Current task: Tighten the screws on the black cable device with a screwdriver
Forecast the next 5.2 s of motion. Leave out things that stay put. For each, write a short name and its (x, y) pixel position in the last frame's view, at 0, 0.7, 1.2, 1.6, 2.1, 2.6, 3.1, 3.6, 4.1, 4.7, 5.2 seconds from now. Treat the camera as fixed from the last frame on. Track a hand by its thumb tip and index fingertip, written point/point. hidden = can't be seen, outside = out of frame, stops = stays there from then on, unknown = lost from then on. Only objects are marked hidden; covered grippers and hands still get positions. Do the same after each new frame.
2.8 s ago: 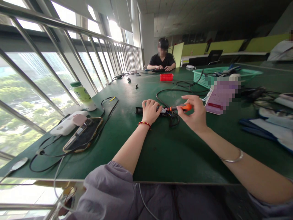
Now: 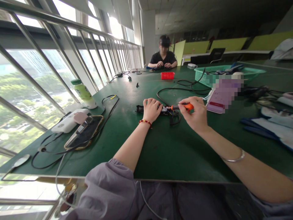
orange-handled screwdriver: (182, 108) (182, 107) (182, 107) (182, 107) (179, 103) (184, 101) stops
left hand: (162, 105)/(160, 107) (163, 105)/(161, 106) (162, 104)/(161, 106) (161, 105)/(161, 106) (160, 105)/(160, 108) (160, 106)/(160, 108) (146, 102)/(147, 101) (135, 103)/(134, 99) (145, 102)/(149, 100) (147, 103)/(150, 102) (147, 103)/(149, 106)
right hand: (180, 105)/(180, 106) (180, 105)/(180, 106) (181, 105)/(181, 106) (181, 105)/(180, 107) (179, 106)/(180, 97) (185, 101)/(184, 91) (184, 101)/(184, 93) (184, 101)/(184, 93) (183, 102)/(183, 93) (184, 103)/(186, 89) (183, 103)/(186, 91)

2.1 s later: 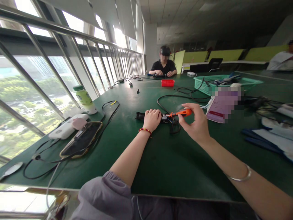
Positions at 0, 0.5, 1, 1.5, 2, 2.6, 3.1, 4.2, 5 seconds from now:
left hand: (161, 113)/(160, 116) (161, 113)/(160, 115) (146, 110)/(148, 108) (136, 110)/(135, 106) (146, 110)/(149, 108) (147, 111)/(150, 109) (148, 110)/(150, 114) stops
right hand: (180, 116)/(181, 107) (186, 111)/(185, 101) (184, 111)/(185, 103) (185, 111)/(185, 103) (184, 112)/(184, 103) (185, 113)/(186, 100) (184, 113)/(186, 101) (180, 115)/(180, 112) (182, 114)/(182, 112)

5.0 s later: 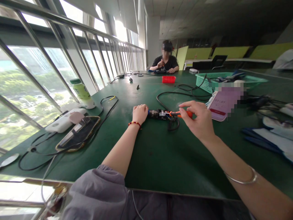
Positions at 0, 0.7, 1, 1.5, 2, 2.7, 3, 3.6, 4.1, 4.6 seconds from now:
left hand: (146, 107)/(149, 111) (146, 107)/(149, 111) (146, 107)/(149, 111) (148, 107)/(149, 111) (161, 110)/(163, 111) (160, 114)/(161, 114) stops
right hand: (180, 110)/(180, 108) (180, 112)/(181, 101) (181, 111)/(182, 99) (182, 110)/(184, 98) (182, 109)/(183, 99) (178, 111)/(179, 108) (178, 111)/(178, 105) (178, 114)/(178, 103) (177, 115)/(177, 102) (176, 115)/(176, 106)

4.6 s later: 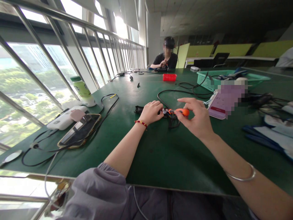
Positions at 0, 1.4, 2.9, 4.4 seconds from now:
right hand: (176, 112)/(176, 103) (179, 111)/(180, 97) stops

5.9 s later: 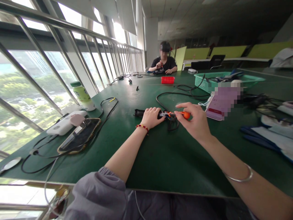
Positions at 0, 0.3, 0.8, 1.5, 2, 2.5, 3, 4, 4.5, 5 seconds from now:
orange-handled screwdriver: (179, 114) (177, 111) (178, 115) (176, 112) (177, 115) (177, 115) (183, 114) (182, 110) stops
right hand: (175, 113)/(176, 109) (178, 113)/(177, 102) (175, 114)/(175, 109) (176, 114)/(177, 102) (173, 115)/(172, 112) (174, 114)/(174, 116) (180, 110)/(180, 114) (181, 112)/(181, 103) (181, 107)/(182, 102) (183, 110)/(183, 101)

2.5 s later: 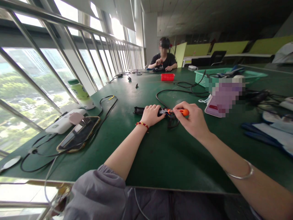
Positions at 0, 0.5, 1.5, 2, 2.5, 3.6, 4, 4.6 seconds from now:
orange-handled screwdriver: (177, 112) (183, 111) (182, 107) (182, 106) (182, 106) (182, 107) (182, 107) (183, 111)
right hand: (174, 110)/(174, 113) (181, 107)/(181, 111) (181, 108)/(181, 99) (182, 104)/(182, 98) (184, 107)/(184, 97) (181, 107)/(182, 99) (181, 107)/(182, 99) (179, 107)/(180, 104)

